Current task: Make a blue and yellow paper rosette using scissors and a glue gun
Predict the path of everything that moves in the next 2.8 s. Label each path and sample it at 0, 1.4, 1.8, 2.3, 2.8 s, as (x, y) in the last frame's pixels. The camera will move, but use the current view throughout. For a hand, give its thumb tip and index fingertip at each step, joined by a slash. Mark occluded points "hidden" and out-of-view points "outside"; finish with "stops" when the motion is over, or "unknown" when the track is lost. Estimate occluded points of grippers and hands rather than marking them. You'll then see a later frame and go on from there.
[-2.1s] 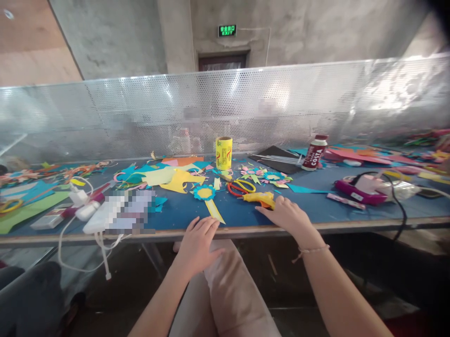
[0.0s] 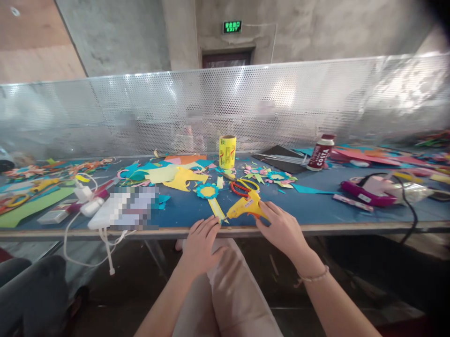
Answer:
yellow glue gun: (249, 206) (251, 206) (255, 206) (278, 199) (285, 197)
right hand: (259, 215)/(256, 205) (266, 215)/(259, 205) (269, 216)/(264, 205) (273, 210)/(282, 208) (291, 204)/(294, 197)

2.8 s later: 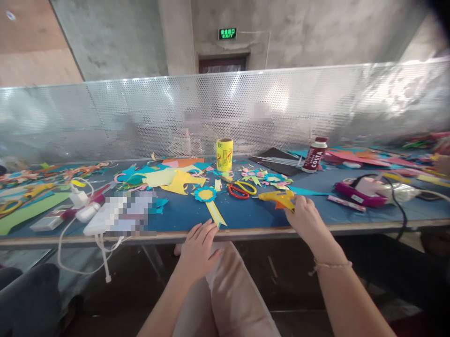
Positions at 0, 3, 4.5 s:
left hand: (218, 247)/(219, 229) (201, 212)/(200, 214) (226, 179)/(226, 183)
right hand: (287, 206)/(290, 199) (268, 177)/(270, 181) (236, 186)/(234, 188)

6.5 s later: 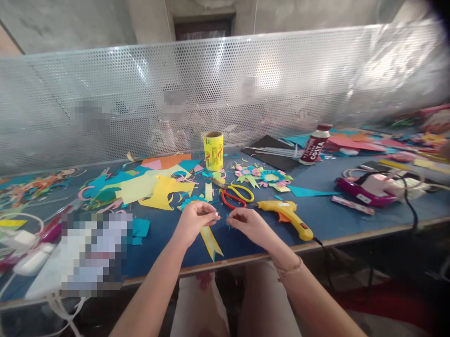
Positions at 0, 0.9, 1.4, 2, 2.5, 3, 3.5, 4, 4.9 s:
left hand: (221, 213)/(214, 211) (221, 220)/(221, 222) (216, 218)/(219, 223) (216, 211)/(219, 211) (216, 212)/(219, 209) (213, 225)/(218, 225) (206, 259)/(219, 249) (203, 260)/(217, 249) (202, 262)/(216, 250)
right hand: (227, 219)/(229, 224) (225, 226)/(223, 227) (223, 220)/(219, 223) (224, 210)/(222, 213) (226, 215)/(222, 213) (226, 227)/(229, 237) (229, 250)/(233, 262) (229, 252)/(228, 262) (229, 252)/(228, 262)

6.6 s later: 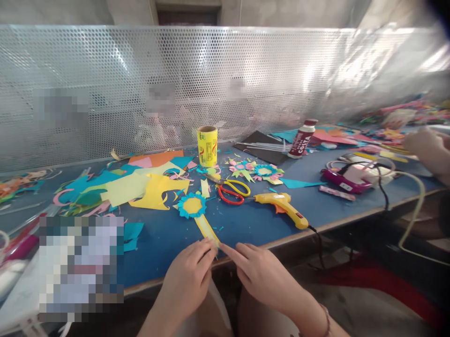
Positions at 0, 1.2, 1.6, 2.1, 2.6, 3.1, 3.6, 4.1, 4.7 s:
yellow glue gun: (283, 203) (283, 203) (283, 203) (281, 202) (277, 201) (263, 225) (263, 224) (290, 191) (294, 195)
left hand: (205, 262)/(221, 248) (206, 262)/(214, 244) (205, 262)/(216, 244) (207, 261)/(221, 245) (211, 262)/(221, 250) (212, 262)/(220, 249) (212, 265)/(221, 249) (188, 257)/(193, 260) (183, 226)/(181, 239)
right hand: (239, 263)/(219, 247) (234, 262)/(214, 247) (238, 245)/(224, 242) (288, 211)/(298, 215) (276, 211)/(279, 208) (265, 239)/(273, 229) (264, 237)/(273, 228) (286, 197)/(300, 192) (208, 227)/(211, 230)

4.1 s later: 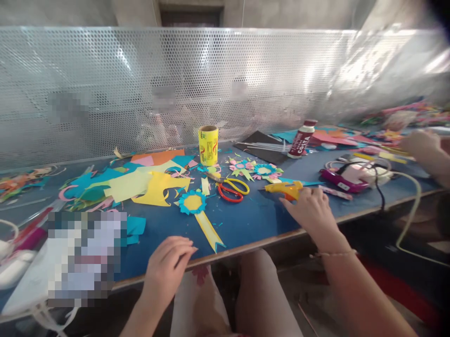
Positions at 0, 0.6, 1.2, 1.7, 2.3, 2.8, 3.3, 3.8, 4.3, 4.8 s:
blue and yellow paper rosette: (199, 214) (200, 211) (196, 170) (162, 160) (154, 165) (153, 166) (151, 168) (152, 167) (156, 164) (156, 164)
red and yellow handled scissors: (227, 187) (227, 187) (227, 187) (219, 181) (221, 183) (209, 178) stops
left hand: (189, 249)/(193, 252) (184, 221)/(182, 234) (205, 179)/(201, 180) (174, 160)/(170, 166) (173, 161)/(167, 165) (180, 163)/(165, 163) (180, 165)/(165, 165) (181, 165)/(166, 165) stops
right hand: (284, 195)/(298, 191) (208, 223)/(211, 226) (205, 183)/(211, 189) (226, 192)/(223, 189) (232, 188)/(233, 190) (203, 182)/(213, 182) (199, 184)/(208, 186) (200, 185)/(210, 188) stops

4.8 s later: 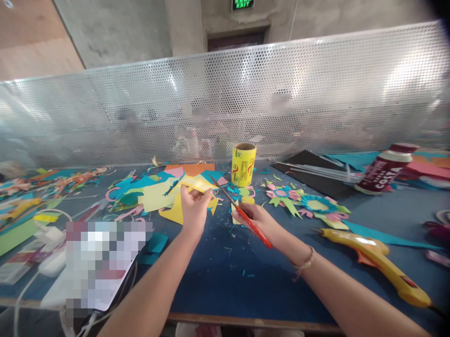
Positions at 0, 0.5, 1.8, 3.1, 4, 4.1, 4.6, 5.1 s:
red and yellow handled scissors: (238, 208) (241, 208) (238, 204) (239, 200) stops
left hand: (213, 189)/(198, 183) (212, 188)/(197, 183) (212, 189)/(196, 182) (210, 189)/(198, 184) (214, 189)/(204, 192) stops
right hand: (229, 213)/(240, 221) (230, 211)/(245, 219) (233, 211)/(242, 210) (236, 209)/(244, 196) (239, 206)/(246, 195) (239, 206)/(246, 194) (238, 207)/(246, 196) (238, 207)/(249, 207)

